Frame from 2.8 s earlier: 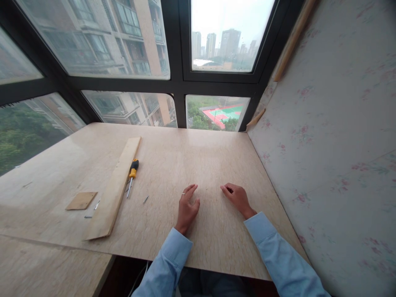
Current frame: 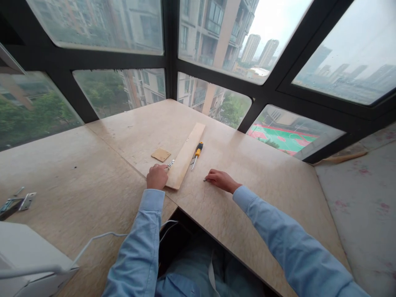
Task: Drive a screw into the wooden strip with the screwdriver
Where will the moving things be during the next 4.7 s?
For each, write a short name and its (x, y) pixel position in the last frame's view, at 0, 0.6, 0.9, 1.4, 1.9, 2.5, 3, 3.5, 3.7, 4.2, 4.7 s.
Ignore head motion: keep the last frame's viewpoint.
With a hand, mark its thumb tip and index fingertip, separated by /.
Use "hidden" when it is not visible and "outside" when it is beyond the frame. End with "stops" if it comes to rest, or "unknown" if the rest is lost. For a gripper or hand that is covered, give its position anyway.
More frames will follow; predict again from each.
left hand: (164, 171)/(168, 167) (165, 165)/(166, 165) (190, 173)/(175, 158) (189, 173)/(175, 159) (174, 157)/(167, 151) (159, 190)/(162, 178) (157, 169)/(157, 158) (166, 163)/(164, 155) (167, 159)/(160, 152) (168, 157)/(158, 151) (173, 158)/(162, 152)

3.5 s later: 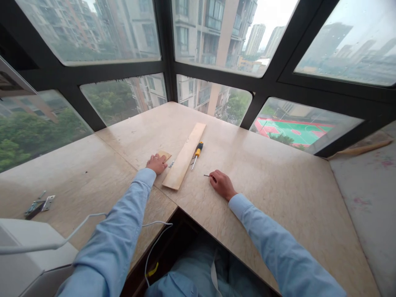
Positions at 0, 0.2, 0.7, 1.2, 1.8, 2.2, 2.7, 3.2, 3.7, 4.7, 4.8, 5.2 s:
left hand: (167, 165)/(165, 157) (168, 161)/(161, 154) (169, 159)/(159, 154) (173, 160)/(162, 154) (174, 159)/(164, 156) (193, 172)/(178, 161) (187, 169)/(177, 159) (188, 173)/(175, 161) (186, 176)/(174, 163) (183, 182)/(172, 169) stops

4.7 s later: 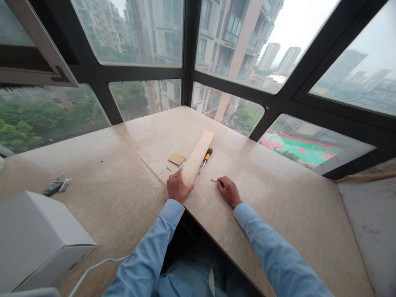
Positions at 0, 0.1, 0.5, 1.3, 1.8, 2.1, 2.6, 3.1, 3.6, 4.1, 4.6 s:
long wooden strip: (195, 160) (195, 160) (195, 160) (194, 160) (197, 161) (197, 161) (196, 163) (197, 164) (216, 171) (223, 186) (224, 190)
left hand: (191, 183)/(182, 169) (190, 183)/(182, 169) (190, 181)/(183, 169) (191, 182)/(182, 170) (197, 180)/(191, 174) (197, 180)/(191, 173) (195, 186)/(191, 179) (194, 190)/(189, 181) (210, 197)/(202, 187) (214, 176)/(219, 177) (223, 182)/(222, 182)
right hand: (219, 182)/(217, 183) (219, 182)/(217, 183) (219, 182)/(217, 183) (219, 182)/(217, 183) (219, 183)/(217, 183) (219, 183)/(216, 184) (208, 168)/(208, 166) (194, 161)/(196, 161) (217, 168)/(219, 168) (230, 184)/(226, 182) (230, 189)/(230, 186)

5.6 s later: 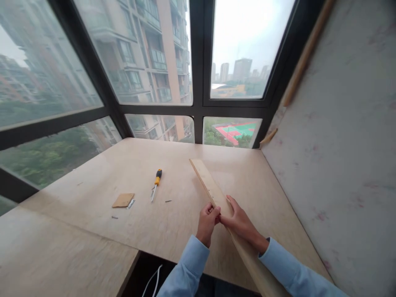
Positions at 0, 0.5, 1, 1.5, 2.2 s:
long wooden strip: (223, 208) (259, 218) (258, 220) (258, 223) (254, 216)
left hand: (223, 207)/(222, 206) (234, 214)/(232, 211) (229, 215)/(227, 212) (224, 216)/(224, 213) (225, 220)/(226, 216)
right hand: (219, 215)/(226, 195) (250, 220)/(263, 201) (251, 222)/(264, 207) (247, 220)/(257, 210) (250, 225)/(258, 213)

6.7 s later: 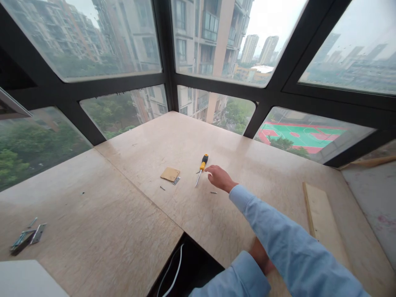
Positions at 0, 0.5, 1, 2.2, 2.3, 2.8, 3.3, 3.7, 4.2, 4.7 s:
dark metal screw: (213, 193) (211, 193) (237, 197) (331, 233) (330, 232) (330, 228) (328, 228) (326, 228) (327, 228) (325, 233)
right hand: (209, 176)/(203, 174) (214, 193)/(213, 193) (235, 201)/(234, 201) (332, 236)/(323, 230) (331, 234)/(321, 227) (326, 229)/(317, 223) (327, 229)/(316, 223) (324, 230)/(314, 224) (324, 234)/(314, 224) (328, 241)/(333, 232)

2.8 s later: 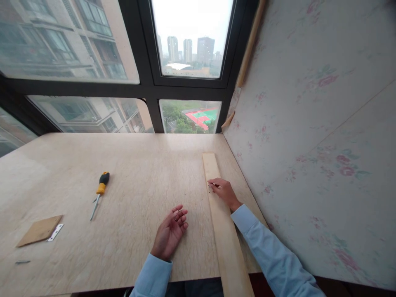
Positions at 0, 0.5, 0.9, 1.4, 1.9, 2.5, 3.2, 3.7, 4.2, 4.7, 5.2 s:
dark metal screw: (210, 183) (208, 184) (207, 185) (208, 185) (207, 189) (207, 189) (207, 189) (210, 192) stops
left hand: (179, 213)/(180, 206) (178, 213)/(180, 207) (178, 214)/(181, 208) (179, 214)/(181, 208) (178, 214)/(181, 209) (197, 214)/(193, 210) (215, 201)/(211, 195) (217, 204)/(214, 196) (216, 204)/(211, 195) (216, 205)/(210, 197) (216, 205)/(211, 198)
right hand: (210, 184)/(206, 183) (210, 184)/(205, 184) (210, 186)/(205, 186) (210, 189)/(205, 185) (215, 191)/(218, 182) (209, 199)/(219, 180) (211, 204)/(217, 186) (214, 192)/(207, 191) (211, 191)/(211, 195) (213, 191)/(209, 193) (213, 193)/(209, 190)

